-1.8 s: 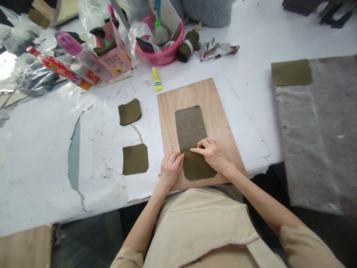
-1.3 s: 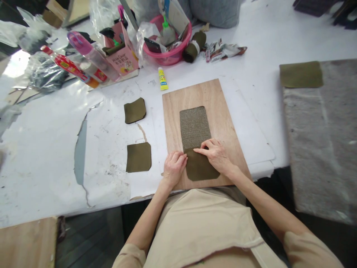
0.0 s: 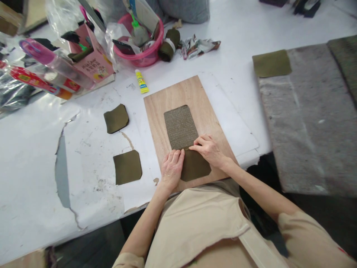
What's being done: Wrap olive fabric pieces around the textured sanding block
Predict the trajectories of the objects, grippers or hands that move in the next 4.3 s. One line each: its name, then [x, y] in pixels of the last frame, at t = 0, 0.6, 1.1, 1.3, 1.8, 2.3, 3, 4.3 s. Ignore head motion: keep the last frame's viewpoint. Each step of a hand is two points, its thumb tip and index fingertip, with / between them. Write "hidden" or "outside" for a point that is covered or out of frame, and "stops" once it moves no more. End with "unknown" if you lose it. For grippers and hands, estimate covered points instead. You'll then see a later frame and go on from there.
left hand: [180, 160]/[184, 151] [182, 160]/[188, 149] [184, 158]/[192, 148] [184, 157]/[193, 148] [186, 156]/[195, 147] [187, 156]/[196, 147] [188, 155]/[197, 146] [188, 158]/[194, 150]
right hand: [194, 149]/[190, 149] [200, 146]/[195, 147] [202, 146]/[197, 147] [204, 145]/[198, 146] [204, 146]/[199, 145] [204, 145]/[201, 143] [204, 146]/[202, 146] [210, 145]/[204, 144]

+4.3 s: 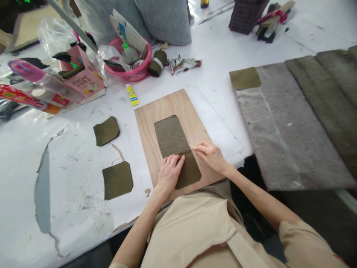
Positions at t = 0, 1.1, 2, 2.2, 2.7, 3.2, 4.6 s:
olive fabric piece: [187, 170] [184, 170] [178, 171] [178, 171] [176, 171] [175, 172] [123, 175]
left hand: [179, 165]/[184, 157] [173, 166]/[174, 161] [168, 161]/[171, 164] [167, 162]/[170, 165] [161, 165]/[165, 161] [158, 176]/[154, 158] [102, 181]/[106, 181]
right hand: [198, 151]/[193, 150] [191, 156]/[190, 157] [181, 159]/[180, 148] [179, 159]/[179, 152] [176, 157]/[178, 151] [175, 157]/[177, 151] [181, 161]/[183, 152]

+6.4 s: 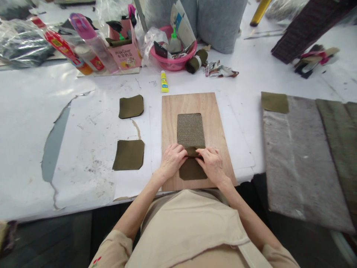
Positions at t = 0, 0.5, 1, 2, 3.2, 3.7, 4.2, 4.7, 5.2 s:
olive fabric piece: [192, 165] [195, 166] [196, 170] [196, 174] stops
left hand: [188, 157]/[185, 158] [181, 160]/[182, 160] [187, 165]/[189, 160] [186, 159]/[186, 159] [183, 161]/[186, 159] [181, 162]/[186, 158] stops
right hand: [199, 157]/[197, 154] [203, 160]/[206, 162] [205, 162]/[204, 159] [202, 162]/[201, 162] [200, 159]/[193, 158] [201, 159]/[193, 159] [201, 159]/[191, 158] [199, 160]/[191, 158] [198, 160]/[192, 158]

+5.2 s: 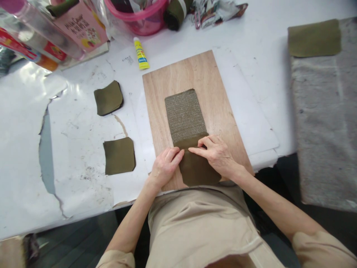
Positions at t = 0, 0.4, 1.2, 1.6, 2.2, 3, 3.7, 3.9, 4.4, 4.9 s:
olive fabric piece: [199, 167] [198, 167] [201, 168] [203, 168] [203, 168] stops
left hand: [178, 157]/[183, 152] [167, 158]/[172, 154] [183, 158]/[190, 149] [186, 159]/[193, 148] [188, 159]/[196, 148] [191, 158]/[201, 147] [192, 157]/[205, 147] [193, 157]/[206, 146] [194, 157]/[207, 146] [195, 156]/[209, 145]
right hand: [199, 150]/[191, 149] [199, 151]/[191, 149] [203, 150]/[196, 149] [206, 148]/[199, 148] [208, 148]/[202, 147] [215, 147]/[207, 147] [218, 147]/[211, 146] [220, 147]/[212, 147] [218, 148]/[213, 144] [219, 148]/[214, 148]

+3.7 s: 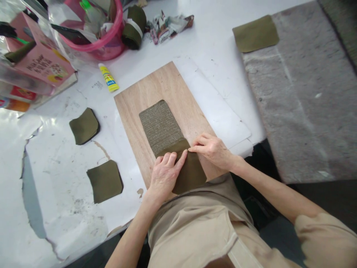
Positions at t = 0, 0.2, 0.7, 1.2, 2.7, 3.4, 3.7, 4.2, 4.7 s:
olive fabric piece: [189, 172] [189, 172] [189, 171] [189, 172] [188, 173] [186, 174] [186, 175] [183, 182] [177, 187]
left hand: [176, 164]/[185, 152] [176, 164]/[186, 151] [177, 164]/[187, 151] [178, 163]/[188, 150] [179, 164]/[189, 153] [175, 167]/[181, 158] [175, 167]/[180, 160] [178, 164]/[179, 155] [162, 174]/[166, 174]
right hand: [195, 150]/[190, 150] [197, 149]/[191, 150] [196, 151]/[191, 148] [197, 151]/[193, 150] [199, 150]/[189, 148] [195, 152]/[191, 150] [190, 154]/[191, 150] [187, 159]/[188, 159] [183, 161]/[186, 158]

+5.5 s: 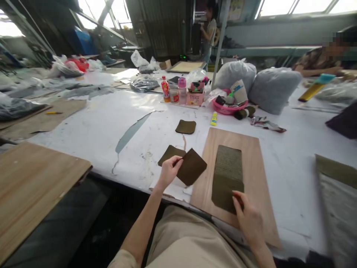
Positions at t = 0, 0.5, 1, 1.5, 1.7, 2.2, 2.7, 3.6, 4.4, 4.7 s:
olive fabric piece: [191, 167] [175, 159] stops
left hand: [182, 160]/[184, 161] [165, 154]/[165, 150] [163, 153]/[164, 150] [166, 156]/[166, 154] [167, 156]/[166, 154] [186, 160]/[186, 159] [217, 191]/[219, 189] [219, 182]/[223, 179] stops
right hand: [235, 197]/[233, 194] [230, 198]/[228, 195] [229, 198]/[229, 194] [229, 198]/[229, 194] [230, 198]/[228, 194] [228, 200]/[226, 196] [234, 198]/[230, 197] [232, 188]/[232, 189] [236, 189]/[236, 185] [231, 184]/[227, 183]

